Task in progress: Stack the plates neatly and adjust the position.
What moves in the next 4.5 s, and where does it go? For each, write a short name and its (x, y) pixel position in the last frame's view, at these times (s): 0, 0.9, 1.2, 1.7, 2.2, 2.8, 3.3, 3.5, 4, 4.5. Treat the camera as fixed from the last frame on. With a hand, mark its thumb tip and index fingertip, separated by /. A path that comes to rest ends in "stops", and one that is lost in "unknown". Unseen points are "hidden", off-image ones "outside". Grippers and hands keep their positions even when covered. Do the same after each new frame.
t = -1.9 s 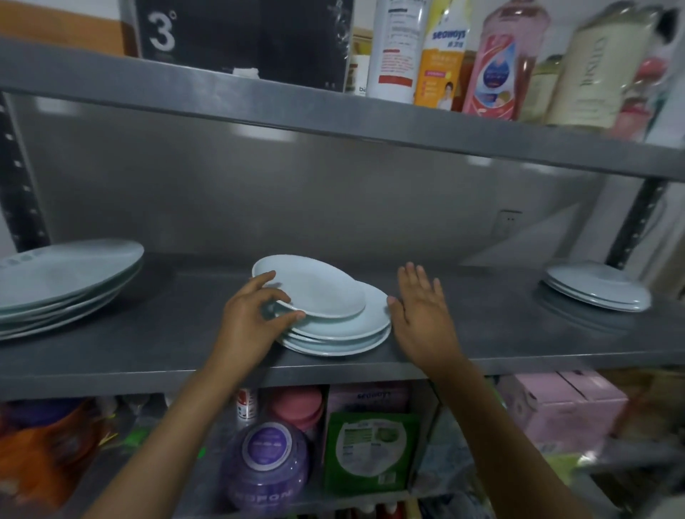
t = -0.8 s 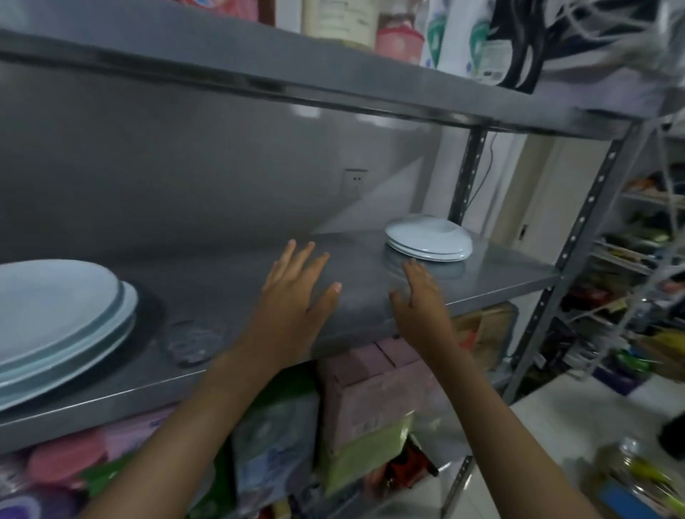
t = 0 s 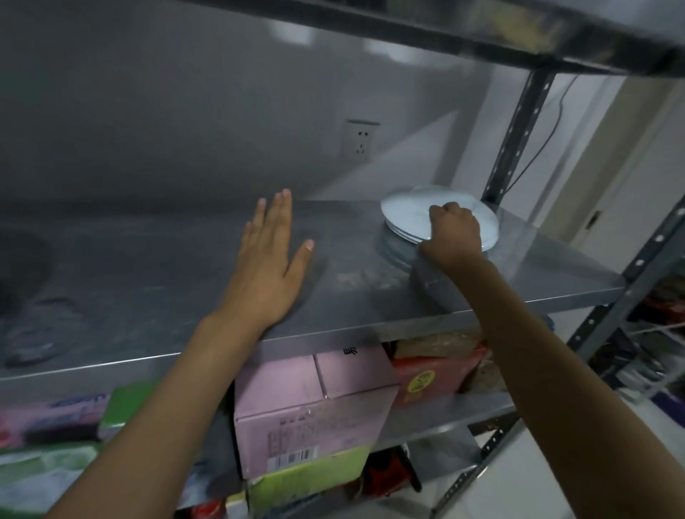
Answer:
pale blue plate: (439, 216) (403, 155) (313, 147) (156, 160) outside outside outside outside stops
left hand: (307, 239)/(284, 190) (303, 236)/(286, 182) (295, 270)/(303, 209) (103, 219)/(94, 213) outside unknown
right hand: (427, 246)/(434, 222) (447, 183)/(426, 147) (370, 169)/(355, 140) (202, 186)/(191, 167) outside outside outside outside outside (187, 230)/(205, 178)

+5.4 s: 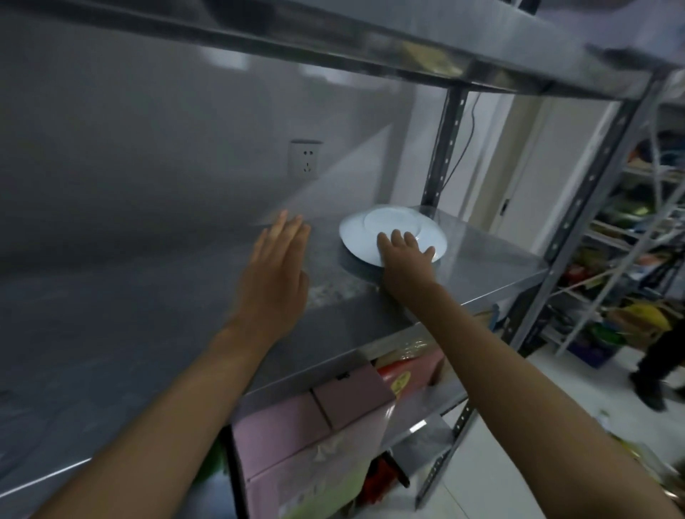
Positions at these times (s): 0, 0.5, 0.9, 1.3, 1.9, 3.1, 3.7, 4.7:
pale blue plate with lettering: (393, 234) (379, 202) (339, 188) (191, 235) outside outside stops
left hand: (291, 271)/(302, 227) (284, 267)/(297, 225) (293, 278)/(300, 229) (161, 299)/(159, 283) outside outside (298, 278)/(293, 226) (314, 275)/(310, 240)
right hand: (389, 269)/(384, 233) (422, 226)/(401, 186) (375, 222)/(378, 191) (226, 275)/(219, 232) (28, 321)/(72, 308) (63, 331)/(94, 283) (384, 282)/(392, 237) (407, 262)/(398, 226)

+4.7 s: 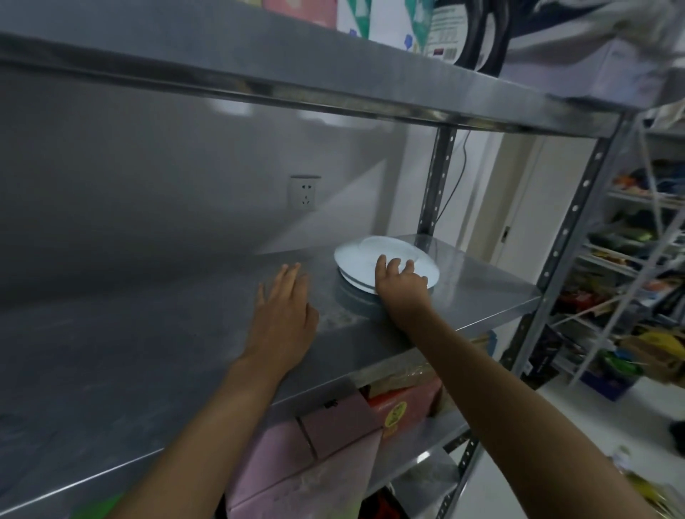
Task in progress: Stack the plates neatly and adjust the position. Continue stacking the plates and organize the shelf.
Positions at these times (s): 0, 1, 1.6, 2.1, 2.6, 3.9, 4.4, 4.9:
pale blue plate with lettering: (386, 262) (278, 231) outside hidden hidden hidden hidden hidden
left hand: (305, 304)/(302, 270) (278, 318)/(257, 269) outside unknown
right hand: (398, 291)/(389, 256) (331, 261)/(329, 229) (30, 302)/(31, 266) unknown

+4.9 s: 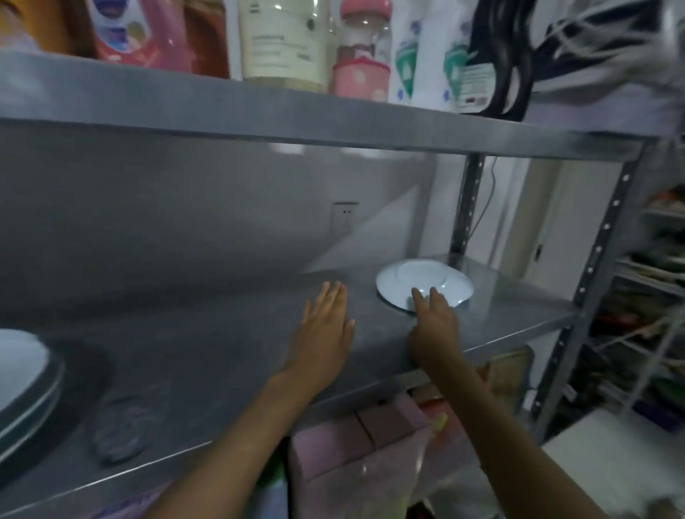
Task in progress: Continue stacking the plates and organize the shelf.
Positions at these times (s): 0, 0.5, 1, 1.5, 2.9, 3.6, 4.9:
pale blue plate with lettering: (424, 284) (422, 283) (409, 273) (292, 257) outside outside hidden
pale blue plate: hidden hidden (395, 283) (395, 283) (395, 283) (395, 283) (423, 279)
left hand: (350, 315)/(341, 282) (351, 311)/(343, 281) (343, 305)/(334, 276) (297, 303)/(282, 263) outside outside (350, 310)/(338, 289)
right hand: (420, 327)/(418, 285) (430, 314)/(417, 278) (415, 284)/(405, 251) (314, 284)/(313, 264) (139, 368)/(162, 355) (157, 353)/(170, 322) (424, 308)/(418, 276)

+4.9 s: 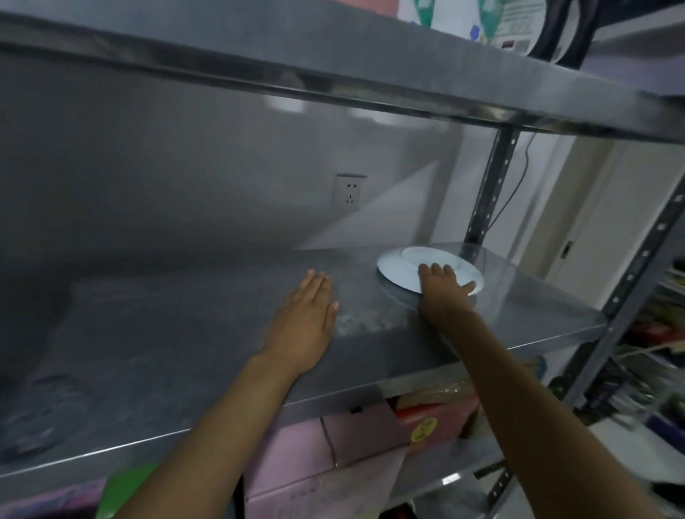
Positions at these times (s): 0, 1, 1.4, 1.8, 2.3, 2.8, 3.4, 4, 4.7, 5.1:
pale blue plate: (429, 270) (418, 241) (345, 207) (148, 199) outside hidden hidden hidden hidden hidden
left hand: (334, 299)/(325, 273) (331, 297)/(324, 277) (308, 286)/(306, 251) (146, 250)/(144, 250) unknown
right hand: (425, 303)/(423, 265) (453, 265)/(443, 231) (375, 237)/(376, 217) (199, 232)/(196, 214) outside outside outside outside (84, 248)/(99, 203) (371, 298)/(380, 267)

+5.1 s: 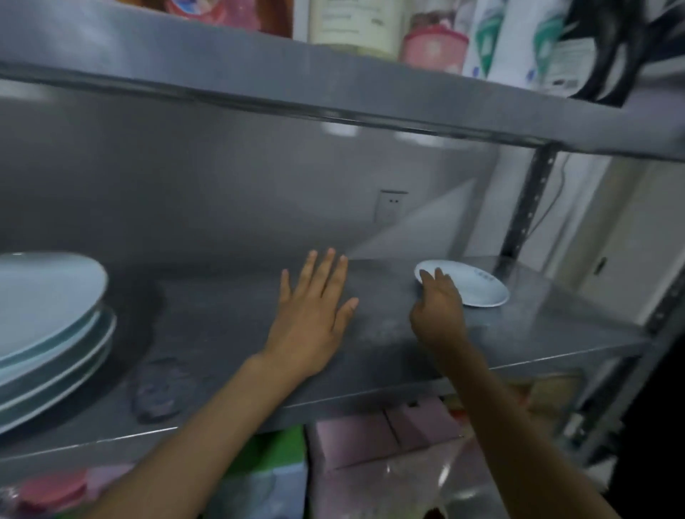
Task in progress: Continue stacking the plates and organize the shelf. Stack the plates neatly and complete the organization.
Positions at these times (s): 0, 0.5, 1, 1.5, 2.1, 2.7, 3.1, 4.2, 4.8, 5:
small pale blue plate with lettering: (462, 282) (456, 284) (396, 272) (165, 234) outside (11, 322) stops
left hand: (353, 298)/(341, 256) (363, 298)/(355, 266) (348, 299)/(339, 257) (109, 281)/(92, 286) outside outside outside unknown
right hand: (422, 304)/(427, 277) (460, 313)/(459, 304) (416, 301)/(414, 299) (188, 292)/(172, 277) (180, 329)/(209, 304) (175, 340)/(194, 314) outside outside outside outside

